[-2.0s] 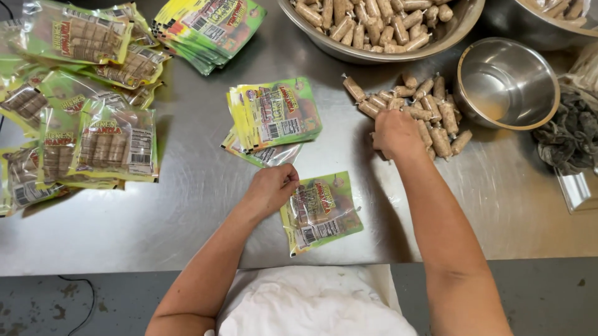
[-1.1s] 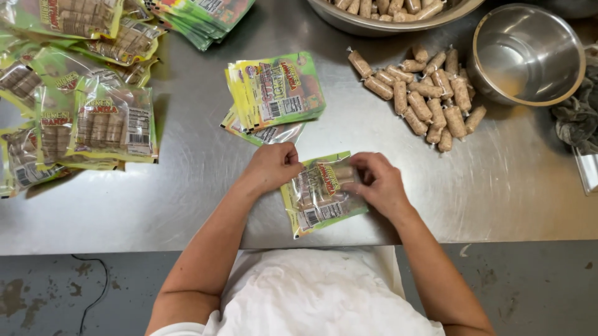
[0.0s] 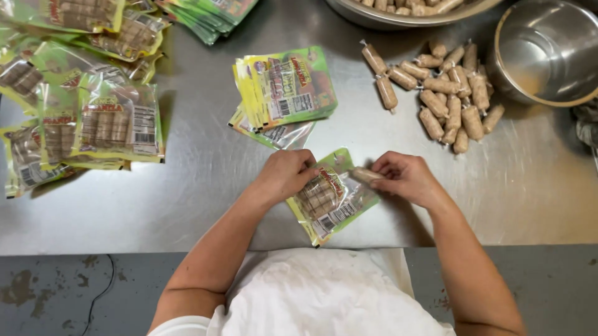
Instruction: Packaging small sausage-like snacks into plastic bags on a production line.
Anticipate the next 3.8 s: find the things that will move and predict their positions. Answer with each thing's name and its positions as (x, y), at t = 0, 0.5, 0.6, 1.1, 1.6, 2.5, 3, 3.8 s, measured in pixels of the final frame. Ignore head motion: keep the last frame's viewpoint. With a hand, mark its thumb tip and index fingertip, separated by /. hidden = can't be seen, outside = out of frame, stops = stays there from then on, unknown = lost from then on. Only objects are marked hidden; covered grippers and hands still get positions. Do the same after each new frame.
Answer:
green and yellow plastic snack bag: (332, 197) (330, 197) (325, 199) (326, 196) (55, 16) (41, 26) stops
wrapped brown snack roll: (366, 175) (340, 166) hidden hidden hidden hidden hidden hidden
pair of wrapped brown snack rolls: hidden hidden hidden hidden hidden (377, 57) (371, 115) (406, 179)
left hand: (317, 173)/(313, 168) (311, 167)/(308, 168) (311, 167)/(308, 168) (310, 167)/(305, 165) (39, 55)/outside (281, 109)/(279, 109) (291, 112)/(289, 110) (296, 106)/(298, 103)
right hand: (372, 184)/(374, 169) (355, 163)/(360, 144) (362, 155)/(351, 143) (346, 173)/(345, 132) (398, 153)/(396, 140) (382, 62)/(387, 62) (369, 127)/(382, 100) (404, 188)/(412, 167)

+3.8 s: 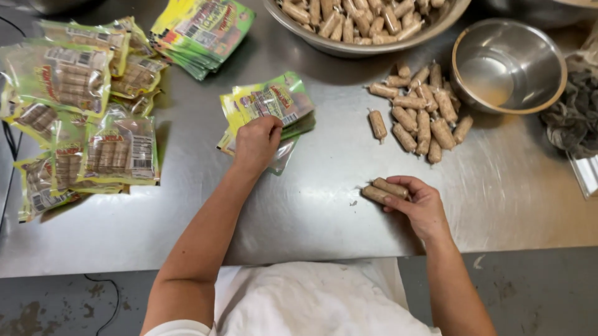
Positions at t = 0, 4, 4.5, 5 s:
thick stack of empty printed bags: (203, 34) (218, 32) (267, 46) (265, 55)
thin stack of empty printed bags: (269, 112) (315, 134) stops
left hand: (278, 130)/(279, 127) (204, 38)/(172, 37) (259, 55)/(215, 28) (347, 168)/(340, 145)
right hand: (383, 200)/(390, 179) (447, 88)/(433, 76) (417, 156)/(413, 148) (371, 131)/(378, 109)

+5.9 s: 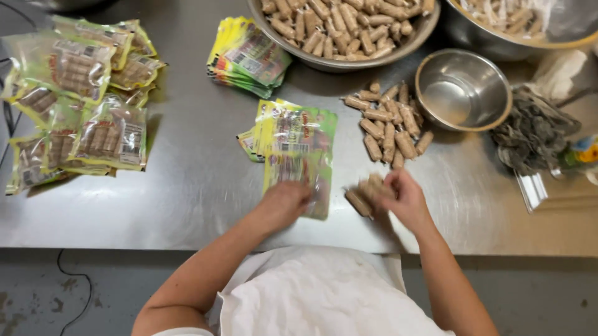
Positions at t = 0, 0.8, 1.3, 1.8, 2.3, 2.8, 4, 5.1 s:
green and yellow plastic snack bag: (297, 186) (293, 184) (293, 187) (288, 164) (326, 189) (327, 198) stops
pair of wrapped brown snack rolls: (362, 199) (360, 187) (356, 193) (380, 176) (380, 176) (377, 176) (386, 178) (392, 194)
wrapped brown snack roll: (377, 183) (365, 157) stops
left hand: (310, 203)/(310, 198) (323, 195)/(315, 190) (321, 198)/(316, 192) (293, 181)/(294, 173) (348, 220)/(343, 208) (353, 215)/(346, 206) (348, 201)/(347, 201) (349, 205)/(342, 205)
right hand: (374, 196)/(383, 181) (365, 188)/(370, 173) (363, 194)/(369, 179) (334, 198)/(331, 193) (417, 193)/(416, 188) (380, 183)/(375, 168) (450, 141)/(456, 135) (391, 202)/(393, 190)

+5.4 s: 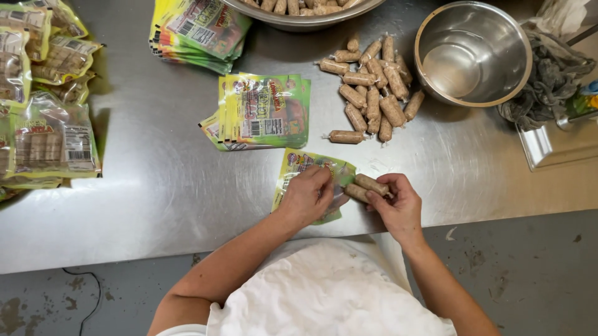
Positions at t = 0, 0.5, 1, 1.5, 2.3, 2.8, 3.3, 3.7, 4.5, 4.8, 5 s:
green and yellow plastic snack bag: (313, 185) (315, 185) (325, 184) (310, 189) (312, 186) (312, 190) (311, 189) (312, 190) (212, 123) (95, 45) (90, 26)
wrapped brown snack roll: (346, 136) (346, 136) (346, 136) (341, 131) (322, 180) hidden hidden hidden hidden hidden hidden
wrapped brown snack roll: (356, 118) (356, 118) (356, 118) (343, 117) (321, 169) hidden hidden hidden hidden hidden hidden
wrapped brown snack roll: hidden hidden hidden hidden (375, 131) (375, 131) (345, 178) hidden hidden hidden hidden
left hand: (332, 187)/(328, 188) (357, 204)/(355, 206) (316, 153)/(313, 153) (284, 162)/(282, 165) (291, 166)/(287, 164) (297, 166)/(292, 165) (295, 181)/(283, 176) (282, 163)/(278, 164) (172, 130)/(172, 128) (97, 67)/(54, 51) (239, 123)/(239, 118)
right hand: (367, 196)/(377, 180) (340, 202)/(341, 183) (319, 203)/(327, 200) (347, 146)/(346, 125) (335, 179)/(346, 170) (348, 152)/(342, 141) (353, 185)/(352, 169) (324, 150)/(318, 143) (358, 146)/(353, 133) (340, 154)/(336, 149) (350, 126)/(348, 120)

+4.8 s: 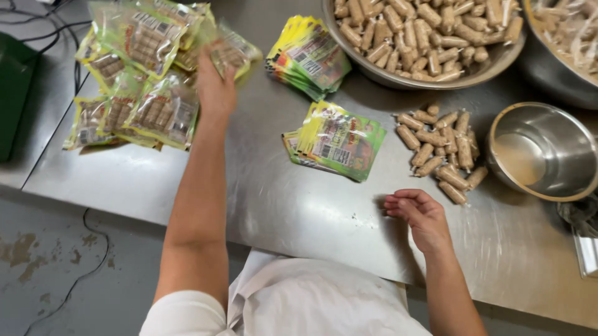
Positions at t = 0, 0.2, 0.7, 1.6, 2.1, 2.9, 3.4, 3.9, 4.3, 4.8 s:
green and yellow plastic snack bag: (348, 142) (348, 142) (345, 143) (350, 205) (350, 204) (362, 207) (364, 202) (369, 222) (358, 225) (359, 224)
pair of wrapped brown snack rolls: hidden hidden (395, 150) (412, 194) (407, 229) (395, 233) (378, 229) hidden hidden hidden
left hand: (233, 71)/(210, 51) (319, 147)/(321, 143) (339, 173)/(339, 167) (370, 243)/(361, 227) (366, 228)/(362, 224) (372, 228)/(369, 227) (379, 228)/(372, 229) (376, 204)/(386, 197) (369, 195)/(366, 193) (350, 194)/(343, 193)
right hand: (401, 201)/(398, 195) (414, 179)/(414, 173) (399, 164)/(401, 149) (408, 199)/(416, 173) (402, 241)/(408, 216) (401, 239)/(412, 223) (384, 234)/(391, 223) (361, 238)/(362, 223) (358, 243)/(356, 229) (425, 198)/(447, 189)

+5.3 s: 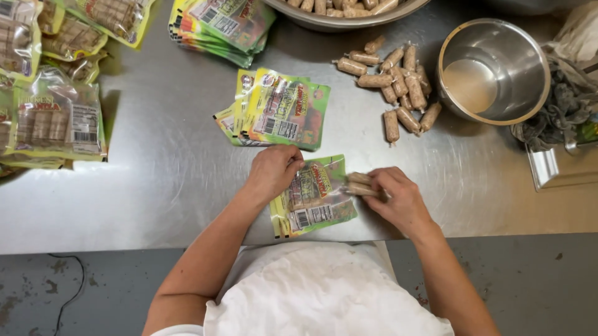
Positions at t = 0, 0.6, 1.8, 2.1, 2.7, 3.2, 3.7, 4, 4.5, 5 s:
green and yellow plastic snack bag: (312, 196) (312, 199) (311, 200) (310, 201) (308, 204) (307, 205) (307, 204) (303, 210) (296, 228) (297, 187)
left hand: (302, 165)/(299, 164) (302, 169)/(297, 166) (304, 163)/(301, 161) (304, 165)/(301, 163) (323, 168)/(323, 165) (320, 184)/(316, 168) (316, 168)/(320, 150) (316, 188)/(314, 168) (311, 202)/(312, 187) (276, 150)/(272, 148)
right hand: (365, 198)/(376, 193) (342, 187)/(337, 162) (337, 166)/(331, 150) (320, 184)/(315, 149) (356, 172)/(353, 154) (335, 172)/(325, 164) (331, 169)/(322, 167) (322, 168)/(314, 170) (324, 184)/(320, 188) (327, 218)/(326, 173)

